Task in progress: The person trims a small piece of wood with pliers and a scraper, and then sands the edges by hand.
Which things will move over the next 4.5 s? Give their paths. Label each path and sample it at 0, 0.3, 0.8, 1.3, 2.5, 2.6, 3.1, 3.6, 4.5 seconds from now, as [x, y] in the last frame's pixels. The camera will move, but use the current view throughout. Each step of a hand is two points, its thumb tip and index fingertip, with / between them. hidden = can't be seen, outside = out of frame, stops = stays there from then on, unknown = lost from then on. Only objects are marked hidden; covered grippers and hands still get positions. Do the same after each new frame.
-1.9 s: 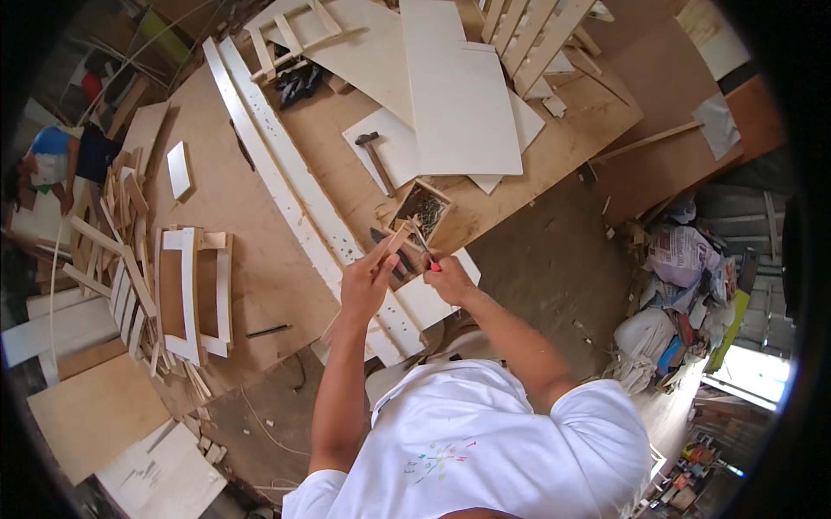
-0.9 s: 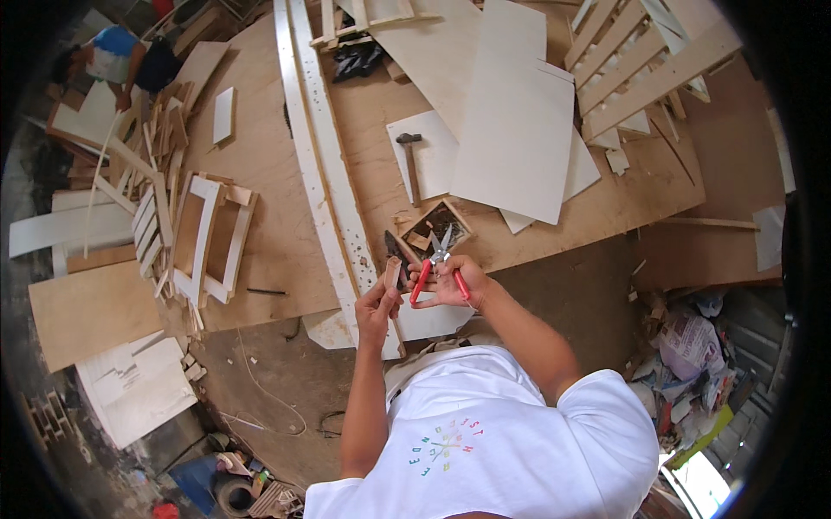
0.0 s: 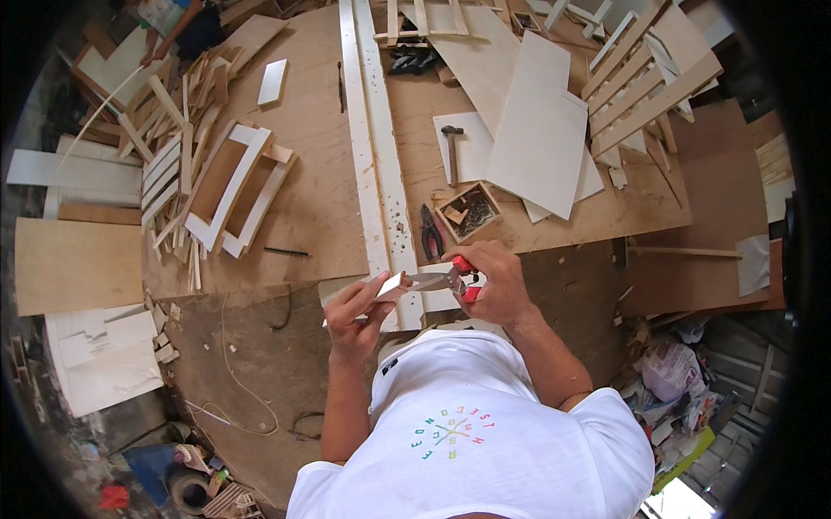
narrow wood strip with white face: [373, 295] [342, 318] [297, 338] [288, 333] [304, 345] [293, 349] [241, 409] [265, 502] [213, 502]
red-handled snips: [452, 278] [423, 305] [370, 325] [353, 261] [321, 237] stops
black pliers: [430, 232] [430, 232] [430, 232] [430, 232] [434, 229] [424, 244] [315, 413] [356, 507] [280, 509]
left hand: [395, 303]/[384, 272] [363, 325]/[352, 297] [317, 340]/[302, 319] [296, 339]/[288, 323] [320, 351]/[308, 333] [309, 359]/[299, 340] [277, 412]/[251, 382] [331, 502]/[292, 491] [263, 504]/[239, 495]
right hand: [456, 280]/[451, 259] [437, 296]/[426, 279] [387, 317]/[379, 301] [332, 253]/[345, 251] [431, 241]/[438, 222] [427, 253]/[429, 233] [350, 441]/[324, 413] outside/[365, 496] [279, 508]/[303, 507]

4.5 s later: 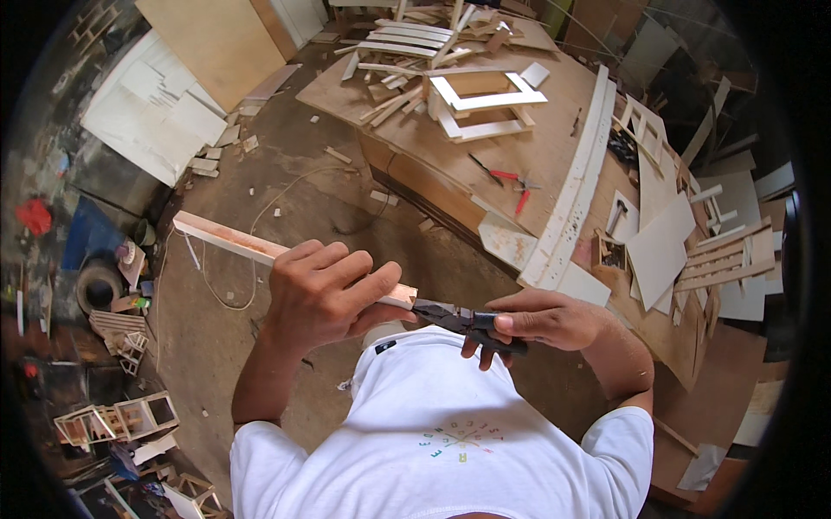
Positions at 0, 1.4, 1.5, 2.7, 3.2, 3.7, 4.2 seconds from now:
narrow wood strip with white face: [296, 259] [335, 86] [340, 84] [346, 43] [358, 38] [396, 56] [355, 59]
black pliers: [467, 324] [456, 95] [461, 93] [436, 51] [445, 51] [413, 45] [395, 49]
left hand: [415, 312]/[385, 276] [412, 134]/[396, 96] [416, 131]/[400, 94] [402, 88]/[395, 60] [399, 60]/[402, 47] [400, 57]/[412, 52] [387, 66]/[394, 49]
right hand: [494, 314]/[474, 346] [464, 143]/[459, 170] [468, 140]/[462, 167] [440, 85]/[437, 116] [449, 75]/[443, 98] [423, 74]/[408, 91] [403, 72]/[398, 91]

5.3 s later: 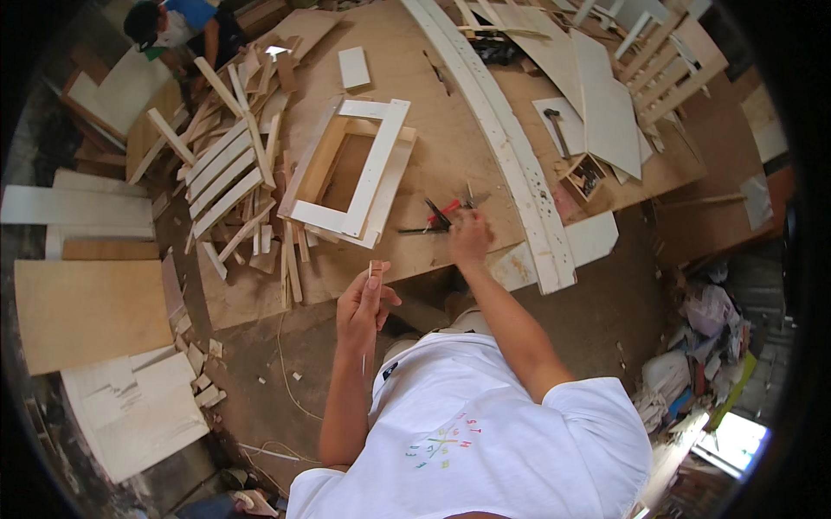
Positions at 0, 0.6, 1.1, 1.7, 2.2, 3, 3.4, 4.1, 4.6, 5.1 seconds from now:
narrow wood strip with white face: [371, 305] [413, 260] [396, 249] [342, 321] [304, 336] [288, 362] [281, 379] [285, 383] [305, 355] [314, 362]
red-handled snips: [457, 205] [478, 202] [473, 213] [373, 320] [343, 355] [336, 369] [350, 370] [352, 377] [379, 371] [373, 376]
left hand: [374, 276]/[385, 265] [414, 240]/[421, 226] [394, 243]/[407, 229] [355, 310]/[354, 305] [300, 346]/[309, 312] [299, 366]/[286, 333] [303, 365]/[289, 343] [303, 364]/[298, 348] [305, 358]/[321, 337] [305, 366]/[330, 339]
right hand: [456, 227]/[468, 211] [484, 213]/[490, 207] [488, 226]/[489, 213] [375, 350]/[363, 313] [369, 372]/[344, 334] [375, 366]/[344, 341] [385, 370]/[359, 346] [367, 379]/[370, 362] [386, 375]/[380, 349] [380, 379]/[369, 345]

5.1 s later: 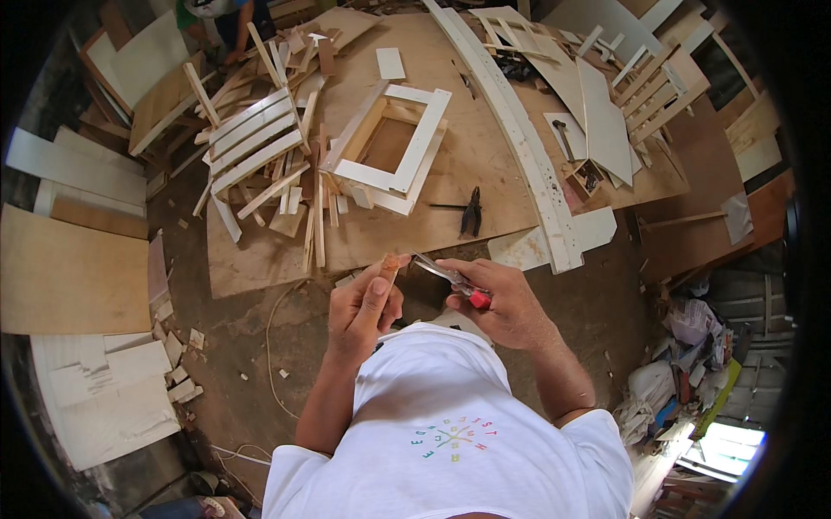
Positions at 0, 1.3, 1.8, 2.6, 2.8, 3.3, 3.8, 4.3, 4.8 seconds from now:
narrow wood strip with white face: [387, 279] [450, 244] [440, 234] [424, 277] [463, 283] [588, 294] [654, 247] [678, 182] [696, 172]
red-handled snips: [458, 283] [499, 203] [495, 199] [495, 199] [495, 199] [495, 199] [495, 199] [495, 199] hidden
left hand: [382, 277]/[403, 258] [450, 212]/[450, 208] [444, 234]/[432, 221] [453, 278]/[446, 279] [487, 288]/[477, 286] [604, 300]/[590, 300] [654, 248]/[650, 247] [681, 183]/[676, 182] [699, 175]/[695, 170]
right hand: [451, 302]/[444, 263] [481, 211]/[492, 191] [447, 215]/[433, 212] [483, 252]/[475, 250] [516, 267]/[510, 264] [623, 292]/[616, 288] [668, 249]/[662, 246] [693, 202]/[688, 202] [656, 167]/[654, 163]

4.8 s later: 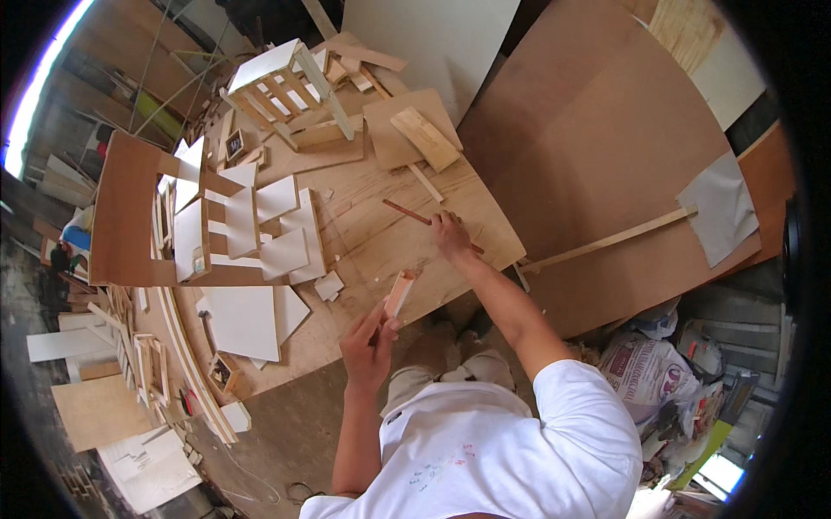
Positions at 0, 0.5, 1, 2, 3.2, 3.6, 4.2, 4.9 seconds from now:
narrow wood strip with white face: [391, 306] [444, 268] [478, 240] stops
thin reddish hacksaw blade: [432, 226] [533, 245] [545, 234] [528, 216] [520, 207] [522, 213] [528, 219] [521, 212]
left hand: [391, 319]/[387, 303] [463, 259]/[462, 248] [496, 234]/[498, 219] [503, 233]/[501, 219] stops
right hand: [435, 226]/[435, 217] [534, 253]/[534, 256] [541, 229]/[534, 228] [525, 236]/[529, 233] [520, 228]/[524, 226] [524, 236]/[528, 233] [532, 243]/[536, 240] [526, 239]/[530, 236]

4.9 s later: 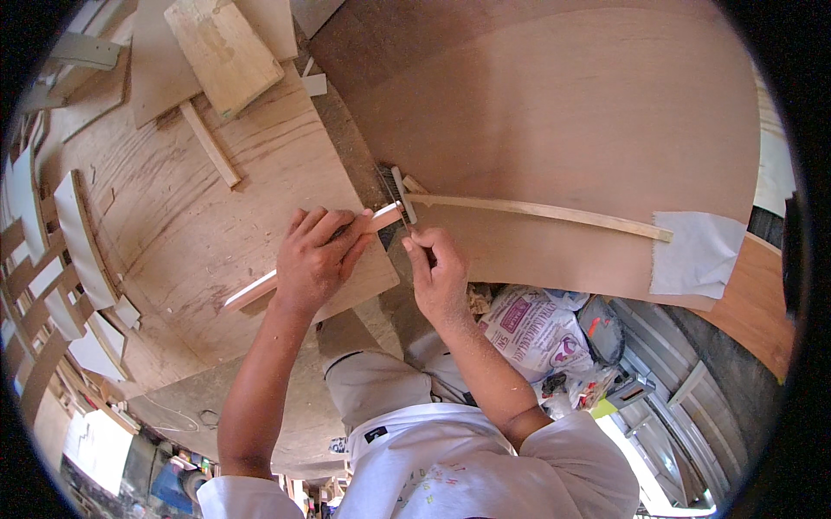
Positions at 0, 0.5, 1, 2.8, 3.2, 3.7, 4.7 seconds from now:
narrow wood strip with white face: [314, 257] [314, 257] [314, 257] [301, 271] stops
thin reddish hacksaw blade: [403, 218] [406, 229] [401, 221] [399, 237] [391, 228] [396, 233] [387, 220]
left hand: [362, 240]/[367, 215] [364, 242]/[367, 216] [363, 243]/[367, 217] [366, 250]/[366, 232] stops
right hand: [406, 245]/[415, 242] [406, 247]/[414, 244] [407, 241]/[415, 241] [412, 259]/[412, 262] [406, 246]/[411, 251] [414, 257]/[414, 254] [403, 247]/[404, 245]

